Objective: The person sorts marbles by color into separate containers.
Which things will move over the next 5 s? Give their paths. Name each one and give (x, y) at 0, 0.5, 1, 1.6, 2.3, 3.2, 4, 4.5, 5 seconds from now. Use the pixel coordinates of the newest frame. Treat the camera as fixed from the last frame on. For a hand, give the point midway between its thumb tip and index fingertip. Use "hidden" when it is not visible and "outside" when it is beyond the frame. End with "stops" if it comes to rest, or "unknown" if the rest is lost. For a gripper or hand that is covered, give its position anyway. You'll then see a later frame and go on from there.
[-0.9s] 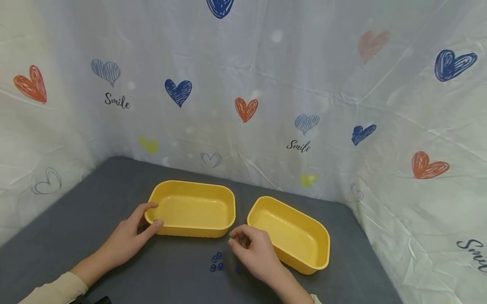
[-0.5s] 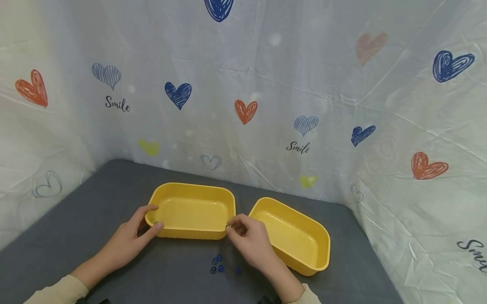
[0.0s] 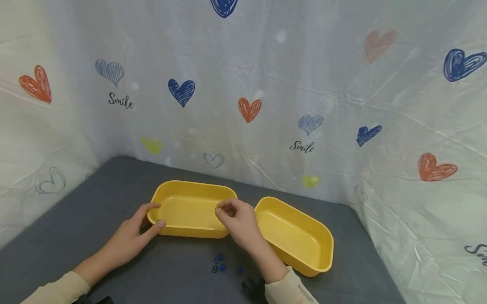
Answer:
green glass marble: (218, 208) (216, 210) (159, 219) stops
left hand: (160, 214) (159, 214) (160, 214) (159, 214) (144, 207) (199, 269) (220, 271) stops
right hand: (215, 210) (212, 210) (212, 211) (212, 212) (230, 216) (303, 227) (313, 237) stops

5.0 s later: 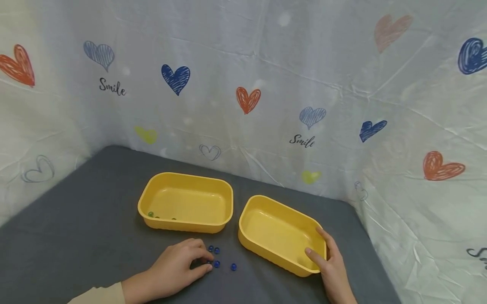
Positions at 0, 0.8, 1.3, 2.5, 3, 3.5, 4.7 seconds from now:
blue glass marble: (210, 263) (238, 247) (256, 229) hidden hidden hidden hidden
left hand: (212, 267) (240, 251) (258, 232) (258, 229) (255, 230) (239, 242) (219, 268)

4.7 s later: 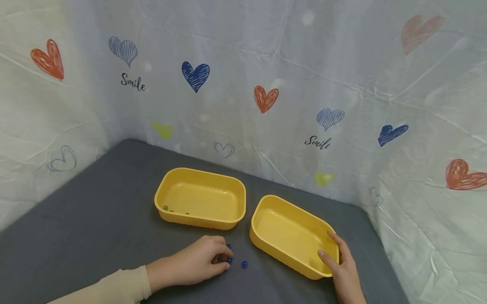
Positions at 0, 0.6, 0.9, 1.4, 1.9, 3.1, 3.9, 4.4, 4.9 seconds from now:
blue glass marble: (229, 260) (229, 260) (229, 259) (236, 254) (253, 242) (273, 222) hidden hidden hidden
left hand: (231, 265) (232, 265) (232, 265) (238, 259) (254, 246) (275, 225) (273, 223) (266, 218) (255, 222)

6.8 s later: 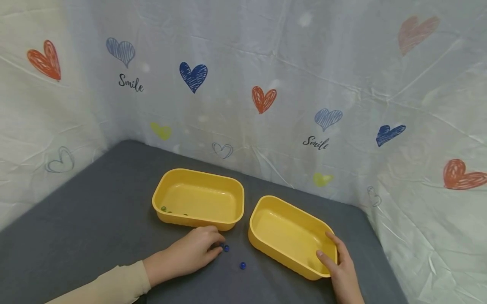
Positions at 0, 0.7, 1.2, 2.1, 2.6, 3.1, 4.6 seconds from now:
blue glass marble: (219, 246) (221, 245) (232, 244) (265, 233) (274, 224) (275, 227) hidden
left hand: (222, 249) (223, 250) (234, 247) (266, 237) (275, 227) (277, 230) (272, 222)

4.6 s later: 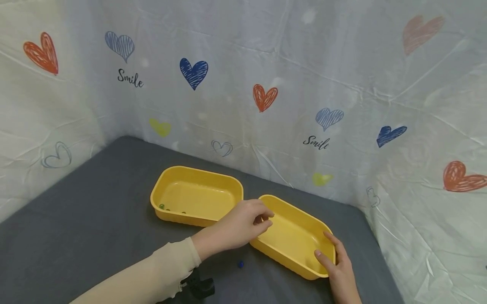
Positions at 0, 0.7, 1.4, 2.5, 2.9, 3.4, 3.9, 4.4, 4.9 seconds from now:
blue glass marble: (225, 246) (225, 246) (225, 246) (225, 246) (226, 246) (228, 245) (235, 243) (247, 242) (260, 232)
left hand: (272, 222) (254, 228) (236, 245) (227, 250) (227, 251) (229, 250) (237, 246) (248, 245) (262, 236)

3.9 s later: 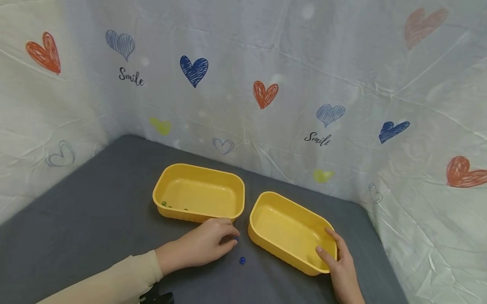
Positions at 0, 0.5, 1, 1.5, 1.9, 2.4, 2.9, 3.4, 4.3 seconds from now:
blue glass marble: (236, 239) (248, 238) (261, 229) (272, 220) (275, 218) hidden hidden hidden hidden
left hand: (238, 243) (249, 242) (262, 232) (274, 224) (277, 221) (275, 222) (275, 221) (275, 223) (269, 252)

